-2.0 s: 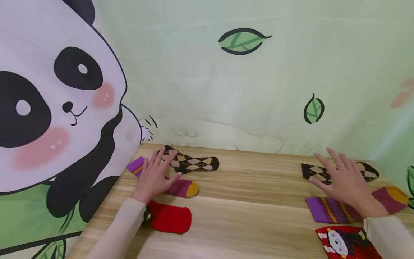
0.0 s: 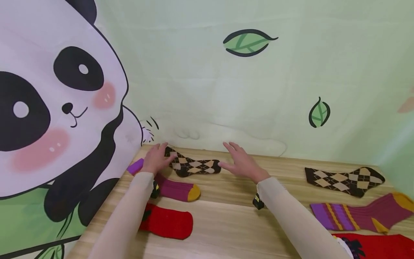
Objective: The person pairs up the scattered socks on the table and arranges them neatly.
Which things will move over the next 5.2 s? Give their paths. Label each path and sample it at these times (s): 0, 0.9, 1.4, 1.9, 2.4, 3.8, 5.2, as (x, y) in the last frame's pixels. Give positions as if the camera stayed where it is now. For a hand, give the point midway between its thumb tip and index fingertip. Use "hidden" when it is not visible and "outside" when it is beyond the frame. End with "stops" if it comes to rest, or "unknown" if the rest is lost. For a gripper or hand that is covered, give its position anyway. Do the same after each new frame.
right hand: (218, 151) (209, 155) (206, 160) (206, 162) (205, 162) (211, 159) (212, 158)

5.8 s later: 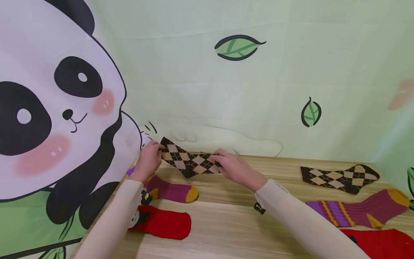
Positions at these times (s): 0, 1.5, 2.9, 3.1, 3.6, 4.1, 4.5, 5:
brown argyle sock: (190, 163) (192, 166) (200, 175) (202, 177) (209, 184) (216, 192) (223, 198) (230, 204)
left hand: (163, 148) (165, 149) (172, 156) (173, 157) (178, 163) (185, 169) (190, 175) (195, 181)
right hand: (211, 160) (215, 165) (225, 174) (227, 177) (236, 182) (246, 188) (252, 194) (258, 199)

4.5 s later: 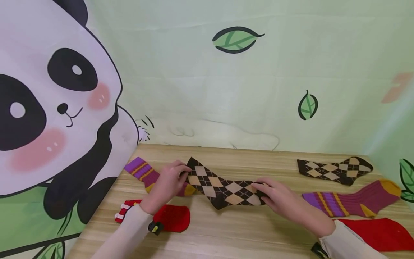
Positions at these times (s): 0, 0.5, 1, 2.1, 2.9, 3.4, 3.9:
brown argyle sock: (222, 191) (228, 197) (236, 204) (249, 217) stops
left hand: (189, 169) (194, 175) (200, 181) (209, 198) (209, 204) stops
right hand: (250, 187) (256, 192) (263, 197) (274, 206) (276, 210) stops

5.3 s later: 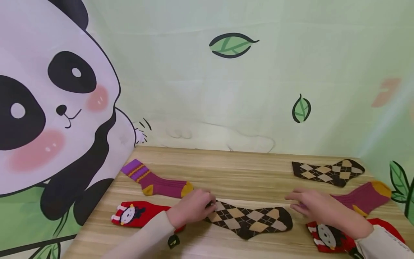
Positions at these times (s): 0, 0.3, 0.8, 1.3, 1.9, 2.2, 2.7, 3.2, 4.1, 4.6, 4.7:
left hand: (213, 201) (220, 196) (241, 183) (263, 171) (276, 162) (282, 160) (287, 159) (287, 161) (296, 167) (296, 170) (296, 171)
right hand: (279, 198) (294, 185) (309, 166) (315, 157) (318, 151) (320, 149) (322, 149) (326, 153) (326, 158) stops

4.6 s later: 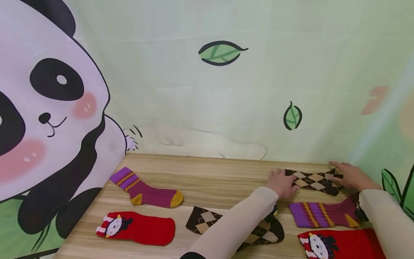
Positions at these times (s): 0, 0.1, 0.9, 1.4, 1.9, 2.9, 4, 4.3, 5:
brown argyle sock: (321, 182) (321, 182) (320, 182) (320, 182) (320, 182) (321, 181) (316, 172) (312, 172) (308, 174)
left hand: (289, 178) (288, 178) (288, 176) (285, 178) (285, 178) (285, 172) (278, 158) (275, 156) (270, 157)
right hand: (317, 168) (317, 168) (318, 170) (318, 171) (319, 172) (326, 168) (328, 160) (326, 160) (324, 162)

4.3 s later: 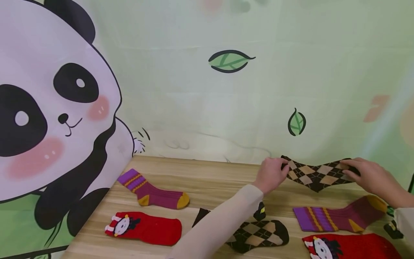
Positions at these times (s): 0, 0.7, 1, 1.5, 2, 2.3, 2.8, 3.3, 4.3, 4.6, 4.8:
brown argyle sock: (317, 176) (313, 177) (311, 178) (309, 179) (305, 179) (303, 179) (299, 181) (294, 182) (280, 188) (276, 191) (273, 192)
left hand: (280, 161) (275, 162) (273, 162) (269, 162) (266, 163) (264, 163) (260, 164) (254, 166) (242, 171) (238, 173) (235, 174)
right hand: (329, 165) (327, 167) (325, 167) (323, 168) (320, 168) (318, 169) (315, 169) (310, 170) (298, 176) (295, 178) (292, 179)

